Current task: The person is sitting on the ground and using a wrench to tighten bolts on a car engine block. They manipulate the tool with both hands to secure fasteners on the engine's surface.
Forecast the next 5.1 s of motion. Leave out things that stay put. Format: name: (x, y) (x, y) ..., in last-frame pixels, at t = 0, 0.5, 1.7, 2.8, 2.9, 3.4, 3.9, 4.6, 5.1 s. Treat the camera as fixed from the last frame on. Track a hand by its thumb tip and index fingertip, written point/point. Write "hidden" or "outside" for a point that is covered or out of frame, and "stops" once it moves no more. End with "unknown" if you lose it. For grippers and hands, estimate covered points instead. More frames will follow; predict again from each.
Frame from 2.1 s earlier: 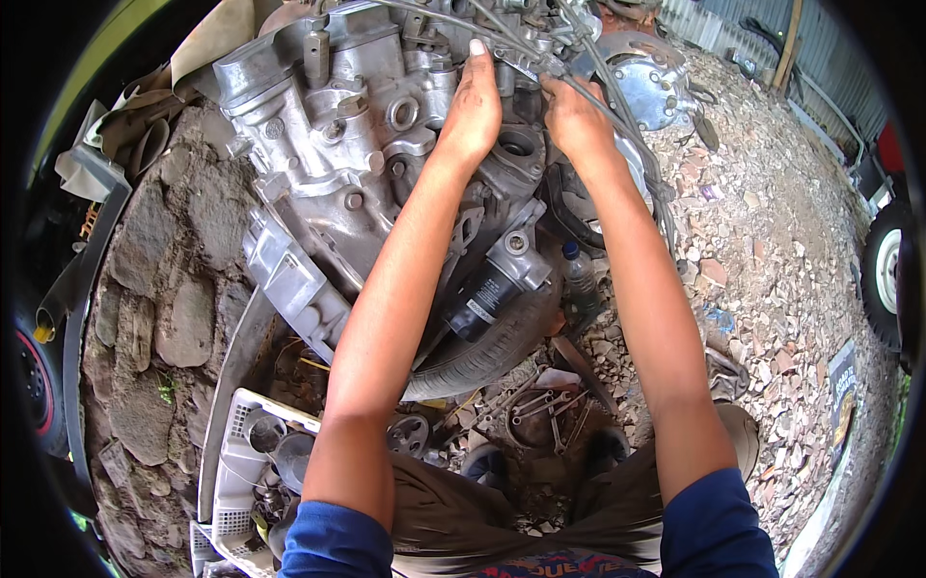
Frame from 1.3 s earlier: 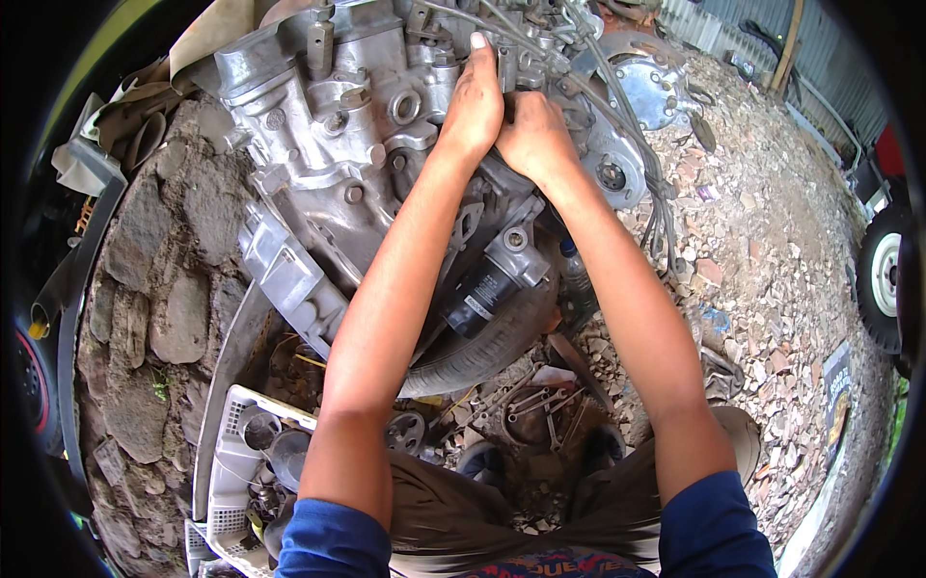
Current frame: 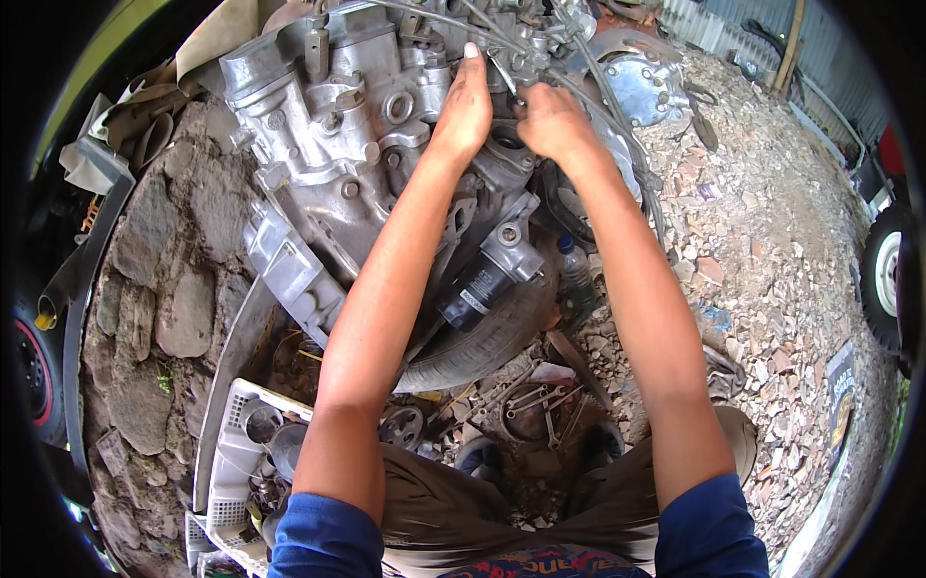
right hand: (525, 114)/(525, 103) (517, 112)/(519, 101) (503, 109)/(512, 115) (533, 105)/(528, 94) (500, 119)/(505, 119) (530, 96)/(533, 97) (553, 102)/(540, 80) (500, 109)/(509, 114) (544, 106)/(544, 96)

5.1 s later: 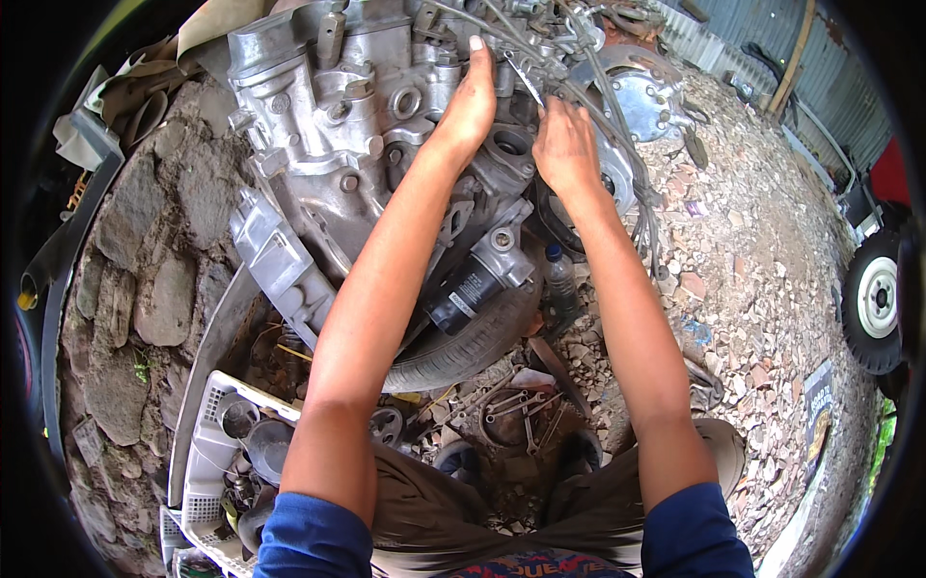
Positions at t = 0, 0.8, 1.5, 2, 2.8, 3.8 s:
silver combination wrench: (530, 85) (521, 82) (511, 89) (545, 83) (516, 85) (538, 72)
right hand: (547, 113)/(548, 104) (544, 117)/(535, 98) (503, 112)/(497, 111) (547, 102)/(551, 91) (529, 109)/(522, 94) (551, 94)/(551, 80)

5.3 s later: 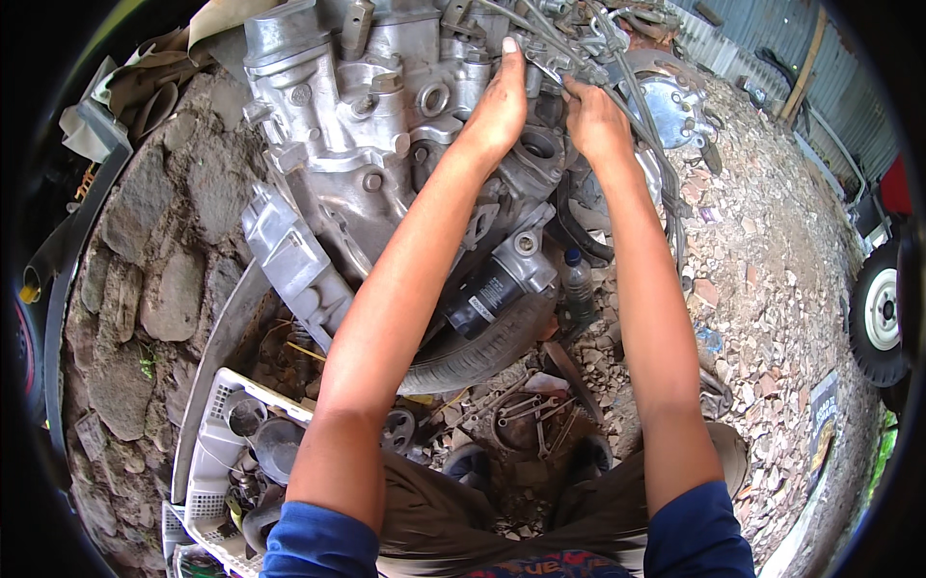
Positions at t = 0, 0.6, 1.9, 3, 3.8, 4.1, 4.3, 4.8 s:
silver combination wrench: (553, 77) (528, 87) (530, 87) (561, 79) (526, 88) (538, 86) (548, 83) (551, 77)
right hand: (576, 99)/(567, 80) (528, 115)/(533, 113) (545, 111)/(546, 111) (571, 104)/(576, 91) (537, 123)/(535, 116) (537, 108)/(543, 111) (558, 107)/(560, 105) (575, 106)/(567, 84)

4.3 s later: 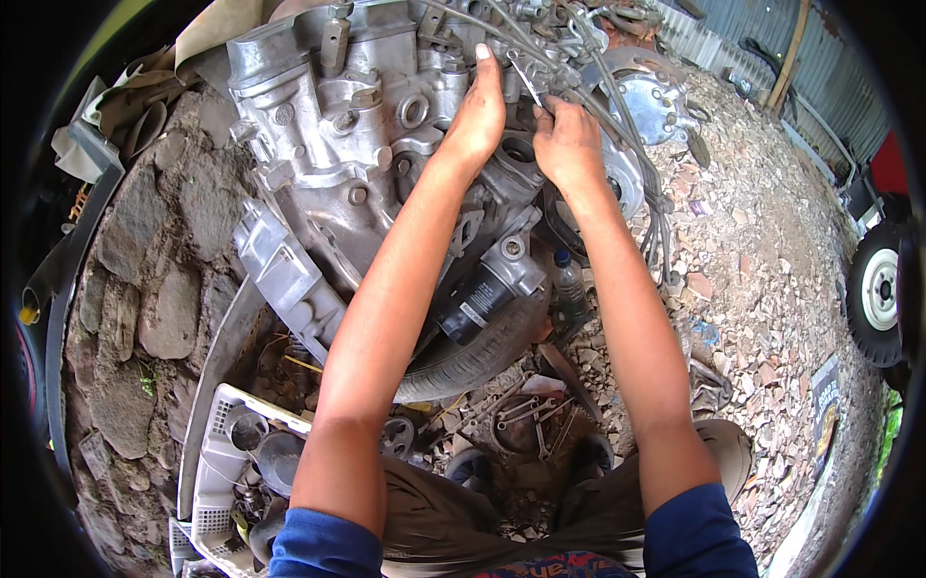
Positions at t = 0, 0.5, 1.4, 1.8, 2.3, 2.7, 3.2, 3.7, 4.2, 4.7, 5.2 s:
silver combination wrench: (530, 87) (532, 81) (541, 81) (533, 80) (506, 88) (538, 81) (531, 80) (520, 88) (530, 82) (516, 89) (510, 88)
right hand: (540, 111)/(542, 108) (558, 108)/(549, 87) (558, 108)/(559, 91) (560, 108)/(554, 90) (505, 125)/(511, 124) (552, 107)/(553, 95) (559, 109)/(550, 91) (520, 122)/(525, 121) (555, 111)/(551, 93) (528, 132)/(533, 124) (498, 115)/(507, 119)

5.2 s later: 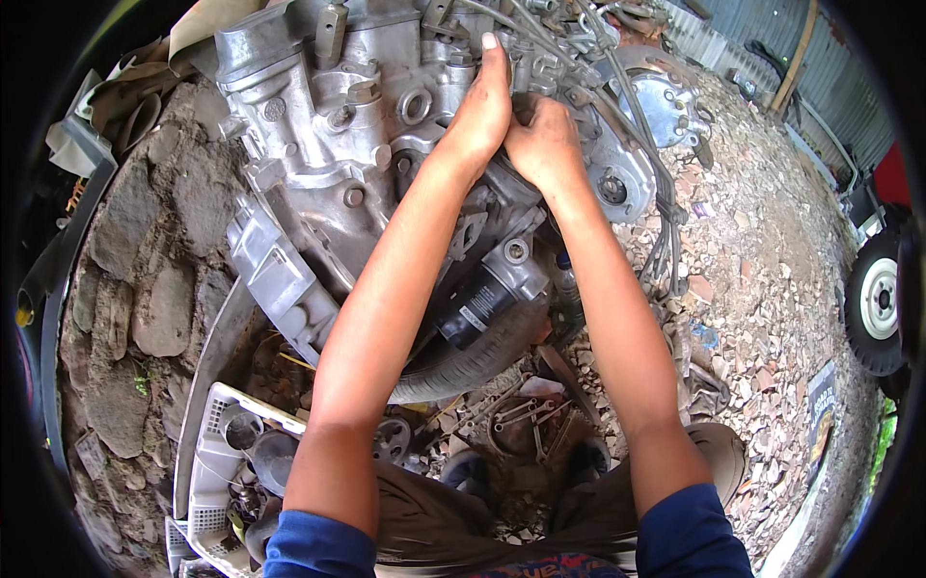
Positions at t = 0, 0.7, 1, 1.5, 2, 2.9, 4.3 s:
silver combination wrench: (517, 84) (545, 77) (539, 73) (536, 75) (514, 91) (538, 78) (545, 82)
right hand: (503, 112)/(512, 116) (560, 99)/(562, 84) (567, 95)/(557, 80) (567, 107)/(550, 81) (514, 130)/(519, 128) (568, 113)/(557, 84) (571, 112)/(569, 96)

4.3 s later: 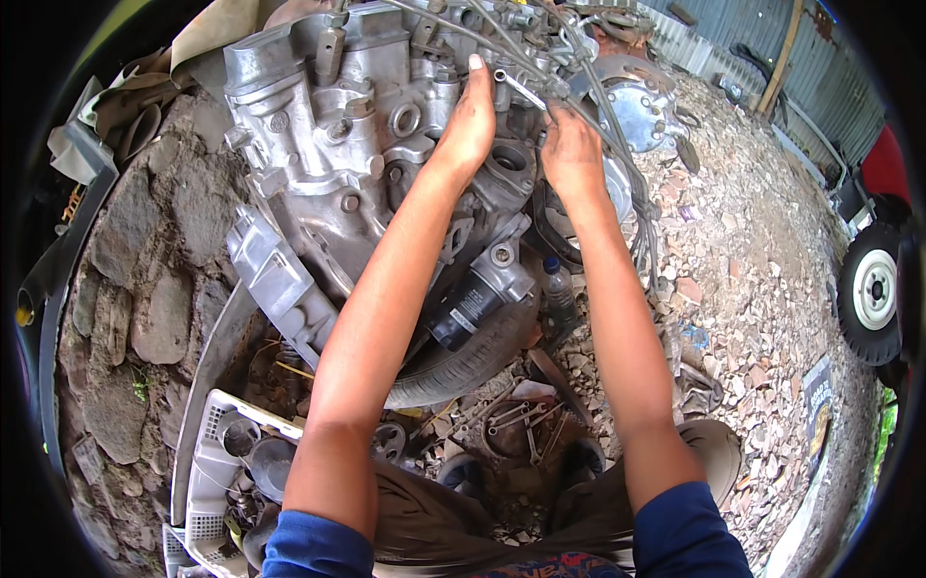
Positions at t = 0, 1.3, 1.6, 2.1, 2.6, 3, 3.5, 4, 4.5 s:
silver combination wrench: (527, 94) (502, 100) (510, 98) (527, 87) (510, 94) (499, 94) (496, 86) (491, 91) (500, 93)
right hand: (552, 122)/(551, 106) (502, 123)/(507, 125) (509, 119)/(514, 127) (544, 106)/(550, 102) (518, 109)/(523, 106) (499, 115)/(506, 125) (490, 98)/(504, 99) (481, 97)/(495, 99) (486, 104)/(491, 109)

